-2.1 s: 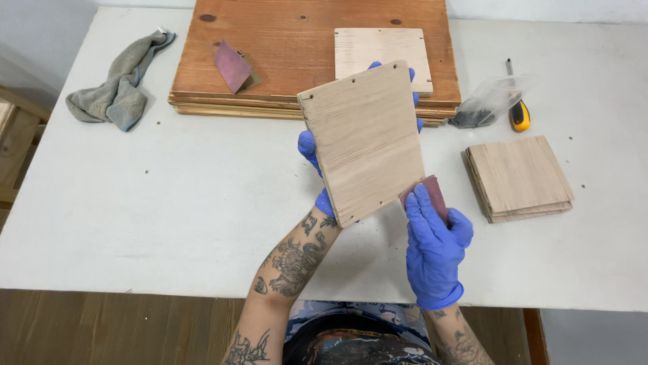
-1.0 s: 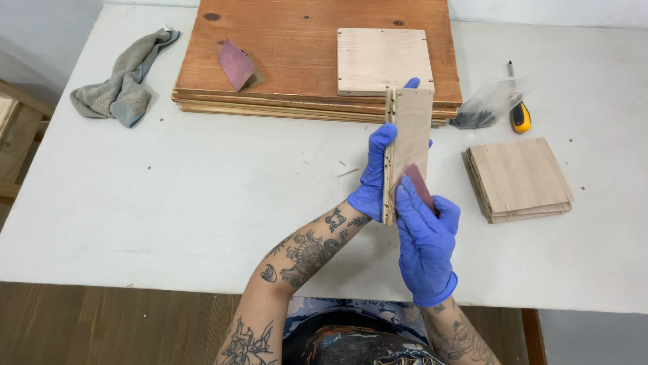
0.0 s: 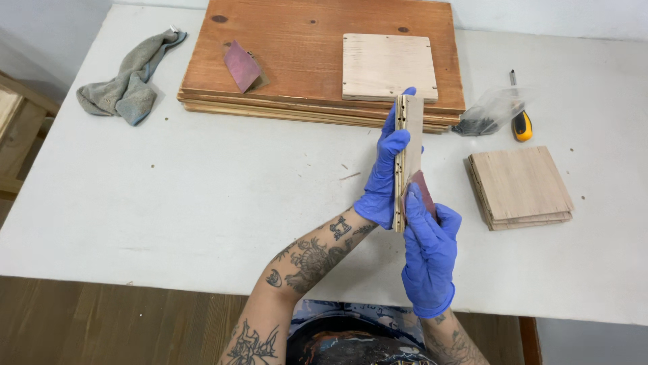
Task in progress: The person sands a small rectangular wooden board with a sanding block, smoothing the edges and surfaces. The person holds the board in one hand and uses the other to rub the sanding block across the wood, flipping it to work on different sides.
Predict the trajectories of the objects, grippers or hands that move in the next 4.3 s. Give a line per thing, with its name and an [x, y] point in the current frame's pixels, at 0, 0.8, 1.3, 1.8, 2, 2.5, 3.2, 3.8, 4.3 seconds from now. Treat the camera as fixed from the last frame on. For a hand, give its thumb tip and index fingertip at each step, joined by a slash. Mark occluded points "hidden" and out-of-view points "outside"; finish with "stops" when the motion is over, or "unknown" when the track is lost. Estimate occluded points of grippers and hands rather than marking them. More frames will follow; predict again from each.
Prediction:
small rectangular plywood board: [408, 158] [388, 141] [407, 153] [390, 143] [398, 151] [377, 139] [413, 161] [380, 188] [350, 172]
purple sandpaper sanding block: [420, 195] [409, 201] [423, 197] [412, 213] [417, 204] [402, 213] [487, 200] [463, 189] [404, 209]
left hand: [405, 132]/[404, 89] [396, 113]/[377, 73] [425, 130]/[395, 82] [402, 118]/[372, 72] [406, 125]/[380, 80] [350, 110]/[381, 118] [385, 163]/[389, 153] [361, 195]/[353, 191] [346, 190]/[327, 174]
right hand: [410, 230]/[411, 201] [408, 232]/[410, 201] [415, 219]/[419, 197] [403, 225]/[411, 210] [413, 218]/[408, 203] [400, 235]/[395, 215] [457, 224]/[470, 197] [428, 219]/[428, 194] [399, 223]/[388, 214]

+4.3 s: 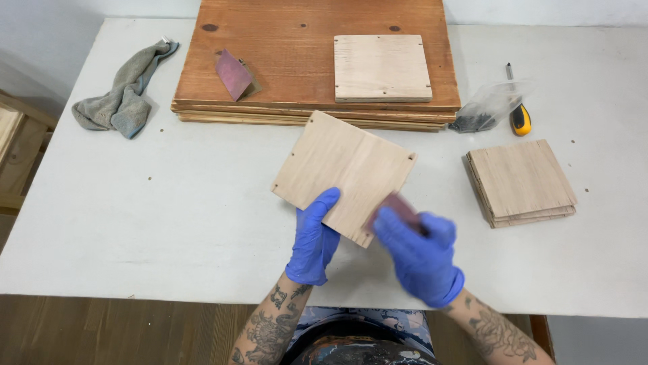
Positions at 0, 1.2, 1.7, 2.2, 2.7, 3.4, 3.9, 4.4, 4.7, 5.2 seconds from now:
small rectangular plywood board: [343, 177] [341, 183] [383, 223] [396, 234] [383, 235] [385, 229] [386, 218] [387, 224] [383, 226] [379, 225]
purple sandpaper sanding block: [399, 214] [391, 245] [471, 222] [456, 238] [439, 241] [395, 191] [377, 212] [395, 191] [409, 184] [389, 200]
left hand: [339, 197]/[321, 180] [341, 208]/[314, 182] [350, 210]/[376, 204] [381, 251]/[344, 166] [333, 236]/[385, 229] [351, 214]/[386, 212] [383, 211]/[403, 206] [361, 212]/[390, 209] [350, 214]/[401, 201] [351, 214]/[399, 203]
right hand: [395, 229]/[382, 221] [397, 251]/[384, 246] [493, 218]/[472, 179] [475, 235]/[444, 208] [464, 236]/[432, 212] [388, 214]/[371, 202] [382, 218]/[369, 211] [383, 216]/[372, 203] [397, 207]/[384, 194] [388, 210]/[379, 195]

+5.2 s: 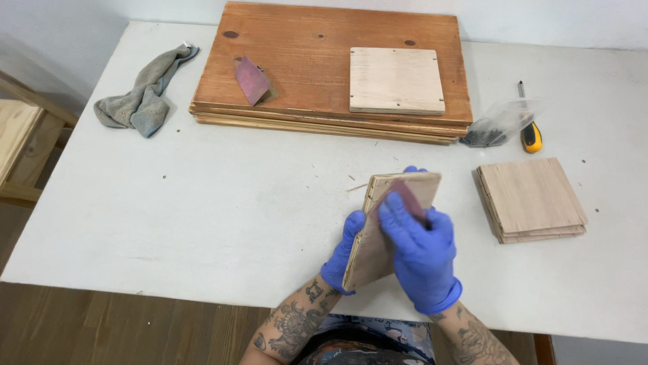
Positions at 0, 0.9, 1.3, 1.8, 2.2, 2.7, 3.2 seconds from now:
small rectangular plywood board: [389, 229] [386, 221] [379, 217] [383, 215] [390, 217] [376, 218] [373, 216]
purple sandpaper sanding block: [401, 204] [392, 212] [397, 199] [423, 172] [406, 193] [424, 191] [430, 183]
left hand: [361, 217]/[409, 209] [360, 225]/[399, 204] [372, 221]/[386, 204] [355, 220]/[382, 204] [361, 218]/[390, 212] [328, 222]/[384, 204] [325, 206]/[392, 187]
right hand: [399, 214]/[391, 198] [399, 224]/[390, 204] [392, 221]/[378, 195] [402, 204]/[390, 177] [397, 214]/[380, 189] [414, 210]/[403, 187] [428, 209]/[412, 188]

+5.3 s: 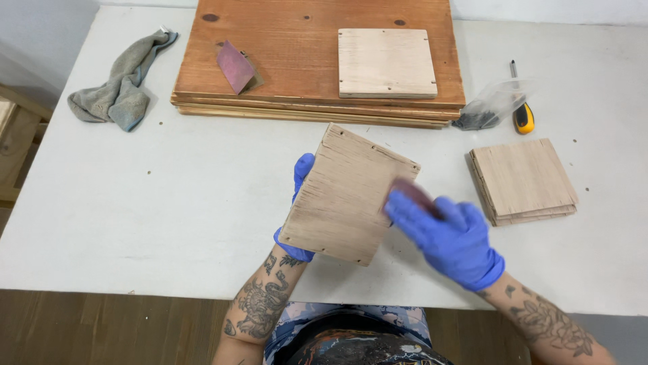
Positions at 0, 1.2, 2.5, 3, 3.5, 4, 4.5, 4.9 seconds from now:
small rectangular plywood board: [348, 195] [347, 197] [368, 190] [379, 199] [368, 196] [377, 204] [375, 200] [381, 202]
purple sandpaper sanding block: [410, 200] [414, 219] [424, 181] [397, 214] [401, 203] [404, 188] [410, 179] [425, 161]
left hand: [313, 162]/[356, 166] [296, 163]/[374, 170] [328, 186]/[372, 179] [353, 234]/[388, 158] [344, 221]/[381, 185] [357, 224]/[372, 190] [368, 218]/[368, 187] [364, 220]/[383, 166]
right hand: [454, 208]/[443, 196] [446, 230]/[392, 220] [417, 219]/[384, 197] [398, 236]/[380, 217] [412, 221]/[387, 200] [394, 218]/[379, 197] [406, 213]/[386, 191] [417, 193]/[413, 165]

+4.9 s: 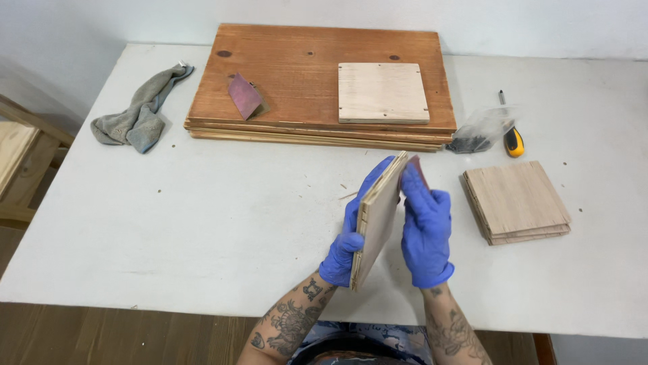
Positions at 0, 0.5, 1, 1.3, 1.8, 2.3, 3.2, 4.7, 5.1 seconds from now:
small rectangular plywood board: [379, 219] [375, 212] [370, 199] [382, 193] [387, 204] [399, 189] [403, 184] [396, 159] [384, 156]
purple sandpaper sanding block: [416, 177] [399, 204] [381, 234] [375, 250] [400, 206] [388, 218] [412, 203] [390, 200] [398, 194]
left hand: [363, 237]/[380, 184] [347, 220]/[369, 204] [340, 199]/[387, 189] [356, 188]/[405, 190] [360, 187]/[402, 188] [378, 176]/[410, 186] [382, 160]/[427, 177] [364, 138]/[421, 146] [349, 141]/[413, 145]
right hand: [410, 208]/[405, 180] [394, 228]/[381, 201] [397, 246]/[374, 223] [384, 257]/[363, 248] [399, 243]/[373, 219] [411, 242]/[377, 216] [420, 233]/[382, 213] [416, 216]/[378, 191] [419, 212]/[378, 190]

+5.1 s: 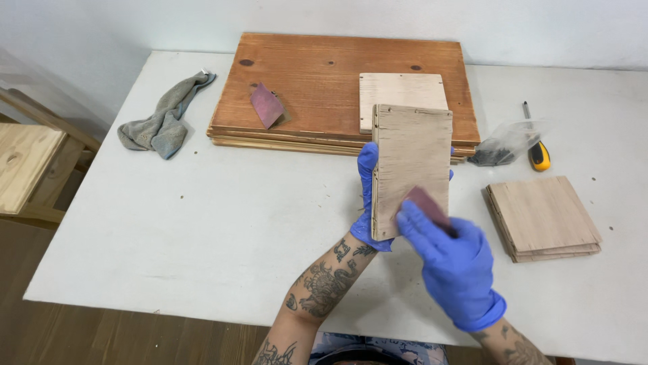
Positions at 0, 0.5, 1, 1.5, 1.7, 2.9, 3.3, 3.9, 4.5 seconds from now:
small rectangular plywood board: [411, 170] [403, 170] [385, 160] [399, 162] [391, 161] [347, 121] [351, 122] [345, 125] [401, 144]
purple sandpaper sanding block: [426, 210] [427, 188] [387, 199] [403, 177] [394, 203] [376, 187] [400, 167] [408, 160] [456, 140]
left hand: [375, 154]/[441, 160] [376, 165]/[421, 157] [330, 145]/[410, 128] [351, 154]/[427, 149] [346, 147]/[429, 141] [314, 132]/[350, 99] [299, 140]/[366, 76] [295, 145]/[367, 77] [349, 112]/[422, 114]
right hand: [447, 229]/[406, 206] [435, 228]/[395, 203] [419, 221]/[370, 202] [416, 215]/[373, 193] [412, 223]/[369, 208] [395, 201]/[363, 184] [425, 194]/[386, 162] [426, 192]/[391, 161] [466, 170]/[429, 144]

